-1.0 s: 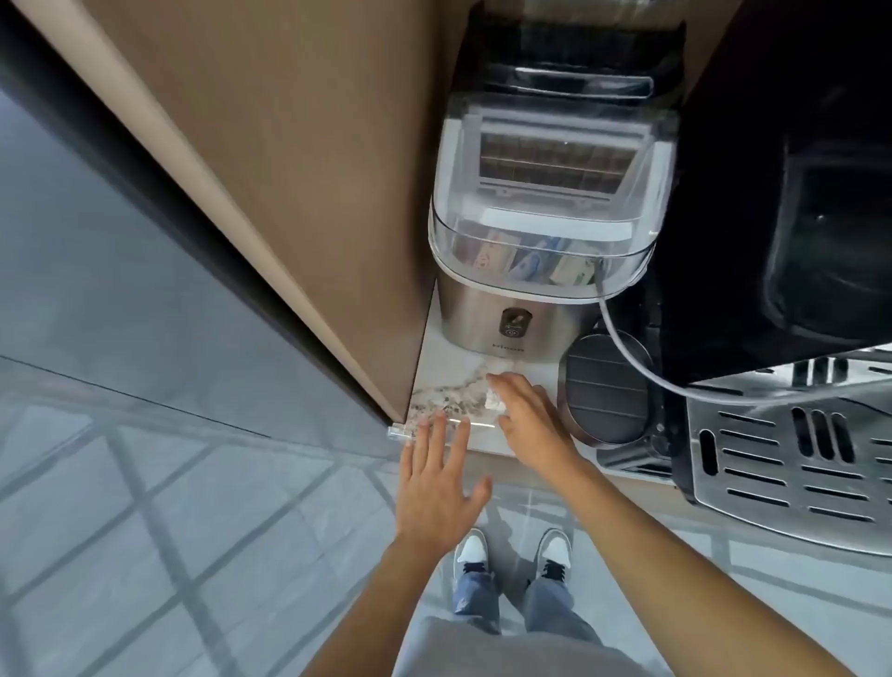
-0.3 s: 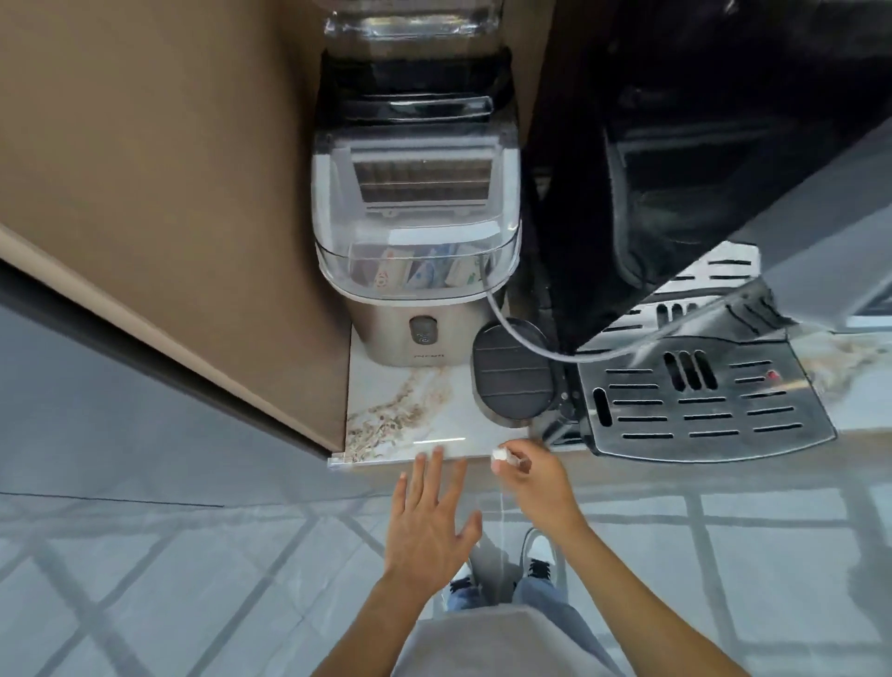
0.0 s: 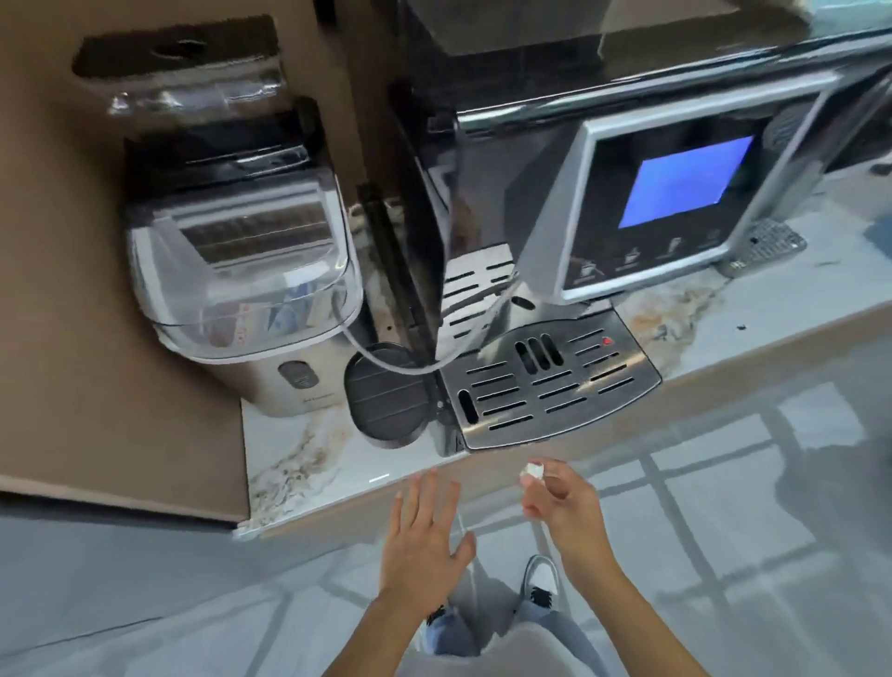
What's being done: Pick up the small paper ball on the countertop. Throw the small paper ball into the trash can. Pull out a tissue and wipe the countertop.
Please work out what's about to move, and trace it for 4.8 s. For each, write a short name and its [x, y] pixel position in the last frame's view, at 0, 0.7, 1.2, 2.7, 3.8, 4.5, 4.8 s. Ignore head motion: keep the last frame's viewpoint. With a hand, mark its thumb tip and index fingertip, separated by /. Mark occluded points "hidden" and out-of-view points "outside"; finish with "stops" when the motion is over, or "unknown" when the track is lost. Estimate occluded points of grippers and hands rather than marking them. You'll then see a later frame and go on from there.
small white paper ball: [534, 472] [784, 418] outside outside hidden hidden hidden
left hand: [469, 532]/[452, 479] [629, 470]/[608, 422] [750, 420]/[740, 380] outside/[857, 276] [866, 284]/[835, 273] outside outside
right hand: [525, 479]/[524, 477] [779, 419]/[768, 415] outside outside outside outside outside

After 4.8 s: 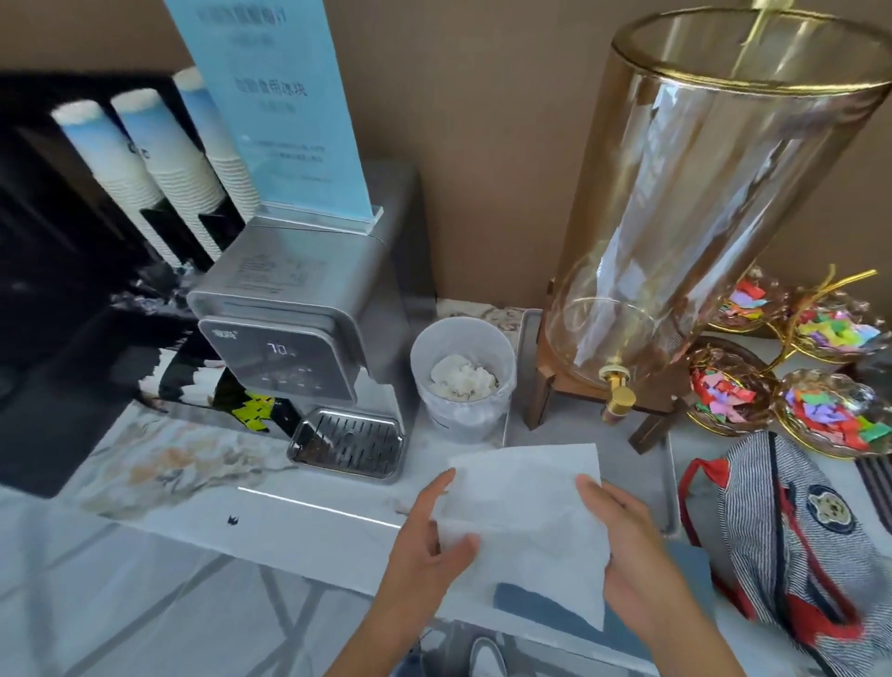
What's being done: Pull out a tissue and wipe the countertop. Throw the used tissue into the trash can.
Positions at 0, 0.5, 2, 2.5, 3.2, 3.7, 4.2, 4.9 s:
white tissue sheet: [530, 526] [360, 575] [234, 549] [234, 521] [229, 557] [219, 577] [198, 560] [369, 501]
left hand: [479, 539]/[459, 474] [291, 587]/[293, 579] [191, 583]/[187, 584] [213, 542]/[204, 523] [201, 574]/[224, 547] [188, 603]/[211, 574] [184, 548]/[212, 535] [359, 485]/[380, 481]
right hand: [573, 482]/[556, 476] [376, 525]/[359, 487] [228, 542]/[215, 500] [230, 550]/[233, 521] [229, 603]/[217, 571] [196, 620]/[210, 604] [184, 595]/[158, 548] [364, 491]/[371, 495]

